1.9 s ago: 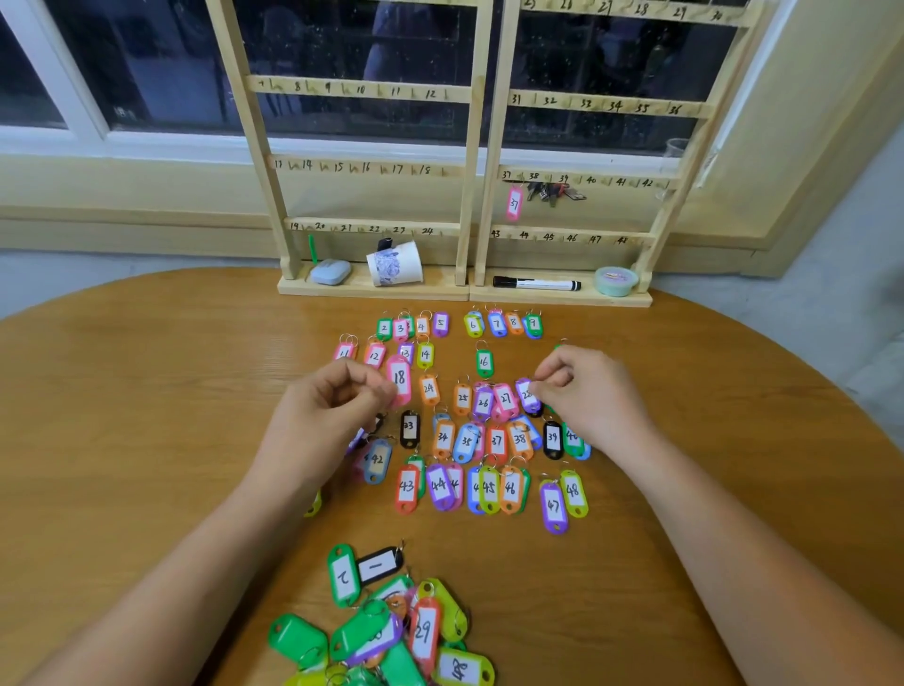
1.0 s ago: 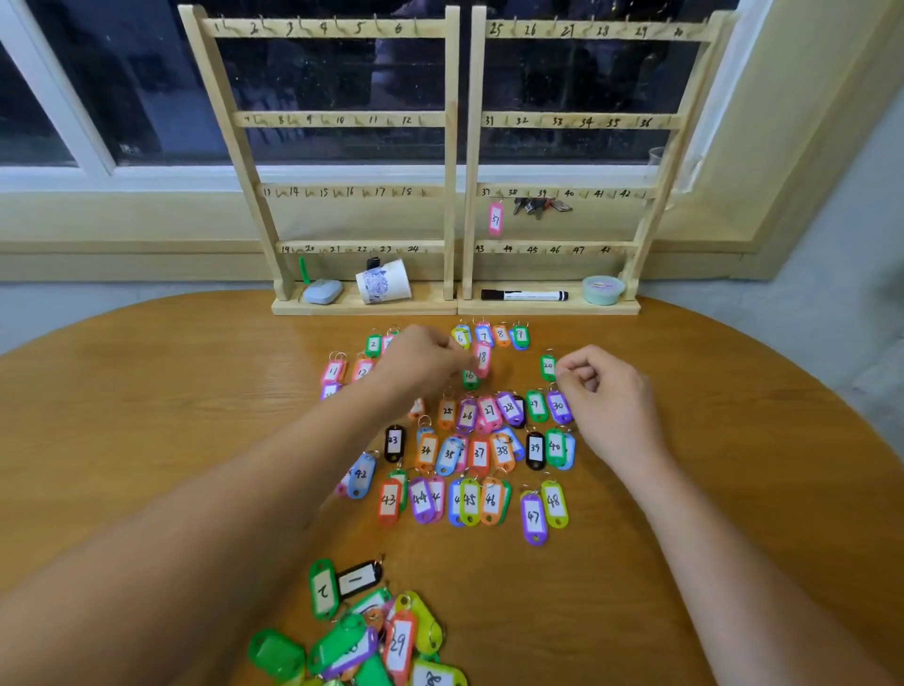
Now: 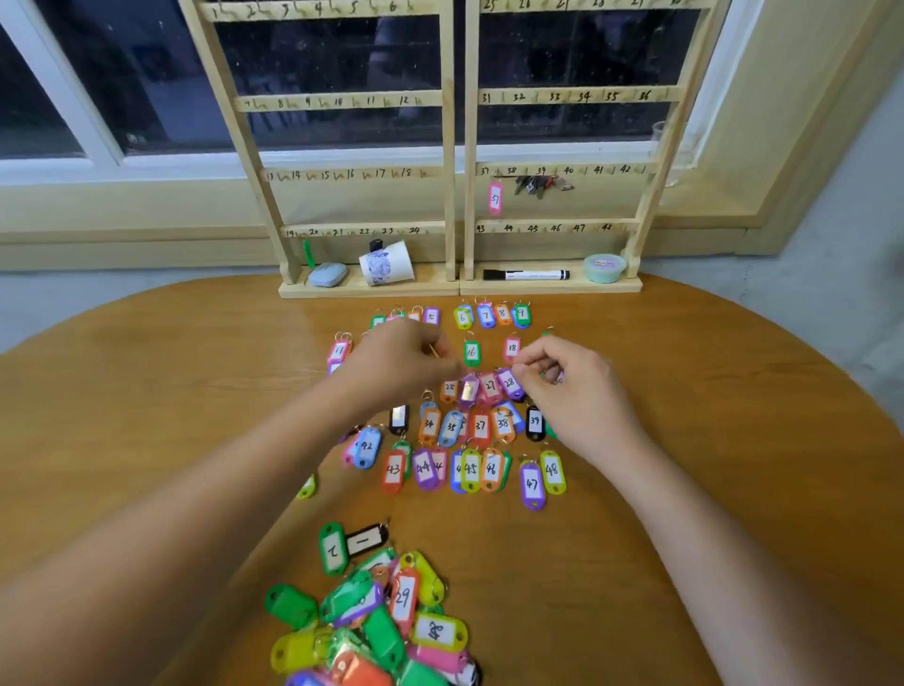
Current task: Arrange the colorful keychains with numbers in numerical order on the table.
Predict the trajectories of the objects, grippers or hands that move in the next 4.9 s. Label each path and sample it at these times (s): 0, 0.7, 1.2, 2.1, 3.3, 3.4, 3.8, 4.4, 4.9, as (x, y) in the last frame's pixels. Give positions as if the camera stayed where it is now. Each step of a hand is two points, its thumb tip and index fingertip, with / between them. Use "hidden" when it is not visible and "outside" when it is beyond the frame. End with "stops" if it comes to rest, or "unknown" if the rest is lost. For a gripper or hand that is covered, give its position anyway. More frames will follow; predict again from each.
green key tag 2: (333, 547) (333, 546) (334, 549) (386, 408) (377, 324) (374, 313) (377, 323) stops
yellow key tag 14: (425, 577) (425, 577) (420, 563) (430, 437) (467, 420) (467, 418) (470, 416) (495, 396) (481, 377)
left hand: (460, 365)/(451, 374) (334, 569)/(354, 532) (330, 558)/(334, 531) (370, 399)/(374, 409) (370, 315)/(367, 318) (364, 303)/(363, 307) (378, 315)/(360, 316) (355, 342)/(359, 346) (358, 409)/(354, 414)
right hand: (522, 372)/(517, 374) (413, 595)/(428, 564) (428, 579)/(440, 566) (455, 432)/(448, 430) (473, 413)/(472, 400) (474, 412)/(473, 399) (479, 407)/(477, 397) (503, 385)/(504, 378) (488, 367)/(490, 362)

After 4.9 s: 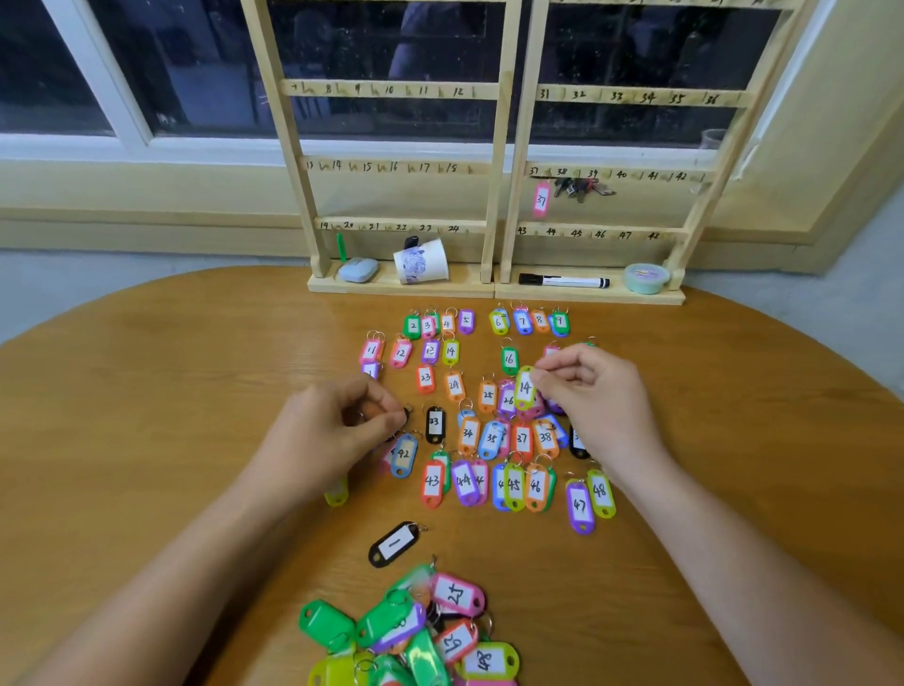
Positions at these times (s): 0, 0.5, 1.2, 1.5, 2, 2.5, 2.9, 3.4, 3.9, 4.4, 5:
yellow key tag 14: (525, 388) (452, 346) stops
black key tag 1: (394, 543) (394, 543) (394, 543) (404, 536) (403, 533) (396, 448) (378, 329) (377, 312) (381, 319) stops
pink key tag 25: (458, 594) (458, 594) (458, 594) (458, 594) (457, 594) (498, 467) (534, 404) (506, 371) (487, 388) (473, 395) (473, 395)
left hand: (400, 415)/(396, 420) (406, 441)/(402, 438) (407, 489)/(396, 481) (407, 539)/(397, 516) (404, 541)/(407, 522) (390, 441)/(388, 449) (382, 322)/(372, 322) (379, 307)/(368, 310) (378, 313)/(367, 314) (344, 372)/(340, 372) (326, 602)/(335, 562)
right hand: (535, 377)/(538, 373) (455, 330)/(465, 328) (468, 436)/(465, 439) (461, 574)/(468, 565) (455, 599)/(463, 582) (501, 471)/(510, 465) (538, 409)/(546, 392) (507, 367)/(518, 359) (490, 380)/(501, 373) (485, 418)/(490, 420) (470, 617)/(470, 598)

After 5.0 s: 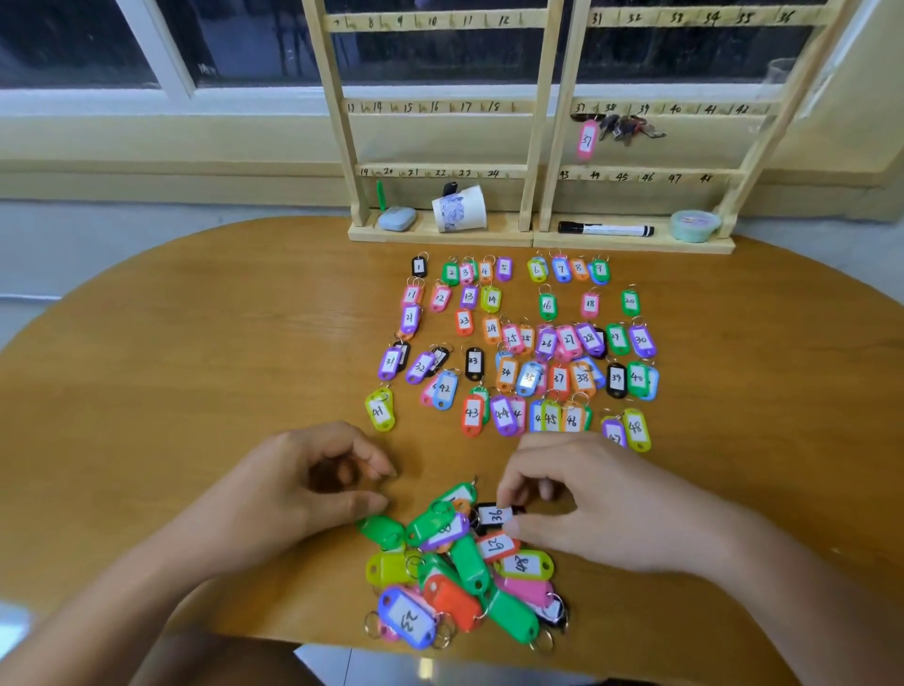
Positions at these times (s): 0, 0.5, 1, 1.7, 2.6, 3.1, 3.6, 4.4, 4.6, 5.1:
green key tag 10: (383, 532) (386, 516) (376, 492) (443, 354) (481, 345) (481, 347) (422, 303) (606, 261) (628, 265) (633, 273)
yellow key tag 48: (524, 564) (526, 552) (533, 549) (536, 380) (635, 369) (637, 425) stops
red key tag 29: (496, 546) (496, 546) (506, 531) (512, 525) stops
left hand: (380, 506)/(387, 474) (385, 528)/(394, 502) (380, 506)/(372, 490) (448, 367)/(421, 363) (470, 358)/(471, 351) (474, 360)/(456, 341) (419, 312)/(406, 305) (596, 267)/(585, 258) (622, 269)/(605, 263) (625, 254)/(609, 251)
right hand: (510, 526)/(510, 511) (533, 564)/(536, 539) (546, 560)/(548, 534) (554, 393)/(552, 377) (648, 373)/(652, 366) (645, 427)/(656, 421) (653, 425)/(653, 427) stops

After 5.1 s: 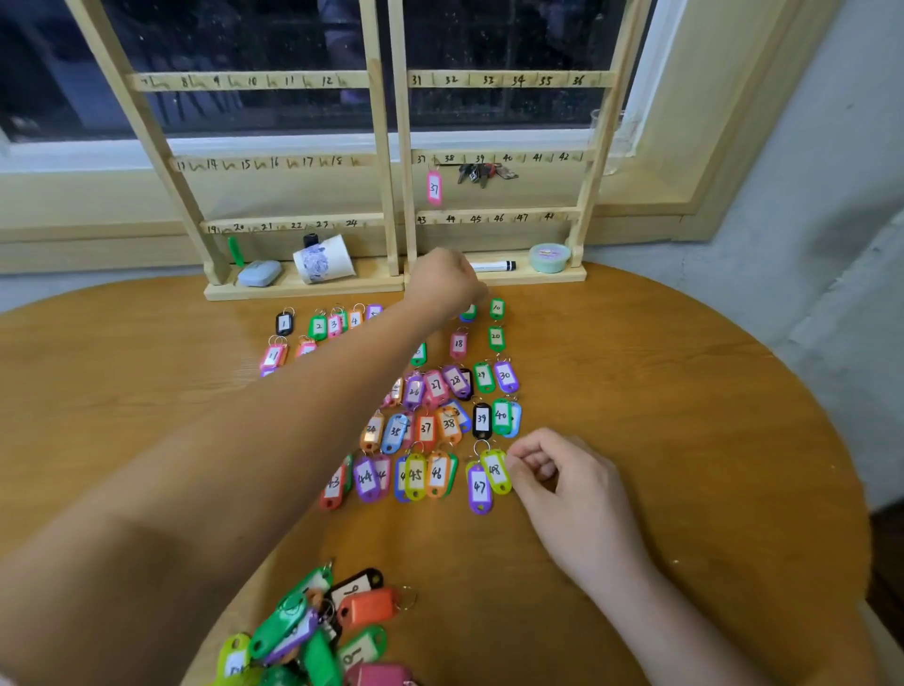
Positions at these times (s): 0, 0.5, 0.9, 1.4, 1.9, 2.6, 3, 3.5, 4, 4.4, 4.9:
blue key tag 23: outside outside outside outside (284, 682) (292, 671) (333, 486) (340, 399) (363, 426) (350, 422) (327, 414)
green key tag 36: outside outside outside outside (392, 647) (387, 585) (400, 445) (414, 407) (385, 403) (457, 351) (425, 395)
pink key tag 13: (381, 676) (381, 676) (381, 676) (381, 645) (387, 609) (395, 594) (403, 584) stops
red key tag 29: (366, 608) (366, 608) (366, 608) (361, 606) (376, 572) stops
pile of colorful key tags: (307, 652) (307, 652) (307, 652) (314, 659) (319, 629) stops
left hand: (484, 292)/(469, 290) (359, 383)/(341, 377) (277, 602)/(267, 556) outside/(314, 601) outside/(270, 642) outside (320, 492)/(300, 493) (328, 405)/(324, 379) (351, 417)/(340, 410) (332, 407)/(322, 402) (315, 392)/(315, 379)
right hand: (512, 465)/(515, 470) (493, 487)/(491, 491) (378, 650)/(378, 606) outside/(356, 630) (375, 684)/(398, 644) (397, 577)/(401, 596) (408, 449)/(405, 450) (418, 407)/(418, 395) (395, 409)/(396, 402) (465, 360)/(458, 356) (422, 406)/(428, 401)

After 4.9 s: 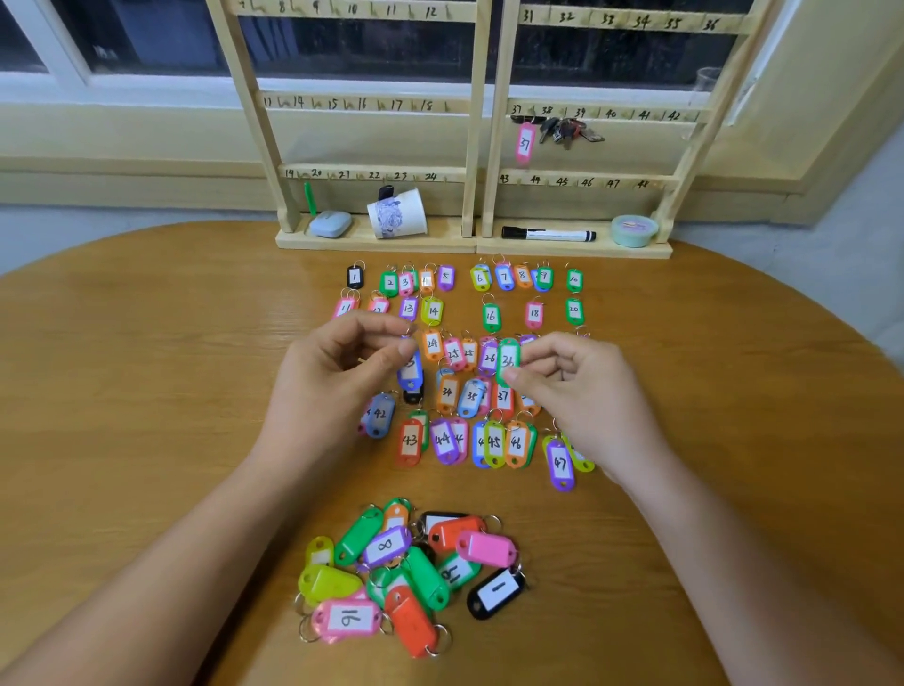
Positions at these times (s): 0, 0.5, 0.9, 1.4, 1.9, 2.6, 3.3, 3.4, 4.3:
blue key tag 23: (410, 371) (409, 377) (405, 365) hidden hidden hidden (449, 386) (433, 382) (411, 334)
green key tag 36: (508, 362) (499, 380) (539, 341) (554, 350) (560, 364) (544, 362) (524, 375) (515, 385) (504, 399)
red key tag 37: (503, 397) (503, 397) (503, 397) (515, 401) (508, 406) (507, 400) (527, 400) stops
left hand: (408, 346)/(408, 333) (411, 356)/(401, 344) (402, 337)/(426, 331) (495, 386)/(535, 373) (508, 391)/(548, 376) (495, 378)/(526, 374) (449, 355)/(485, 346) (441, 356)/(461, 340) (386, 324)/(392, 315)
right hand: (507, 373)/(516, 369) (498, 382)/(499, 357) (539, 348)/(542, 323) (560, 355)/(574, 359) (566, 368)/(582, 370) (554, 368)/(568, 372) (535, 362)/(542, 385) (524, 370)/(529, 389) (533, 362)/(539, 375)

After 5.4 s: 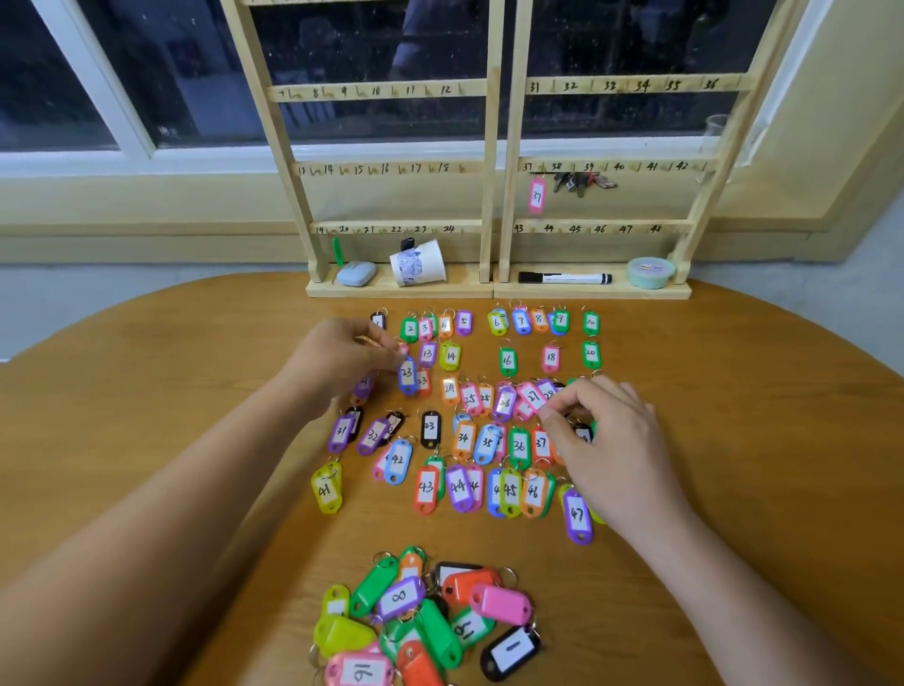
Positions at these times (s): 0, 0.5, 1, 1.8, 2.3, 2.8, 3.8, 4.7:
green key tag 18: (374, 586) (374, 586) (374, 586) (376, 575) (373, 476) (406, 399) (483, 357) (551, 359)
pink key tag 13: (500, 604) (500, 604) (500, 604) (498, 596) (489, 496) (501, 419) (564, 364) (601, 344)
red key tag 29: (469, 586) (469, 586) (469, 586) (466, 568) (518, 541) stops
left hand: (403, 357)/(395, 350) (419, 362)/(401, 356) (387, 432)/(376, 428) (367, 598)/(359, 579) (347, 485)/(353, 488) (397, 413)/(394, 412) (480, 359)/(480, 340) (552, 352)/(537, 337)
right hand: (547, 415)/(554, 425) (542, 420)/(549, 428) (494, 511)/(506, 518) (477, 613)/(505, 614) (495, 491)/(501, 515) (506, 435)/(505, 411) (579, 372)/(572, 377) (611, 357)/(620, 353)

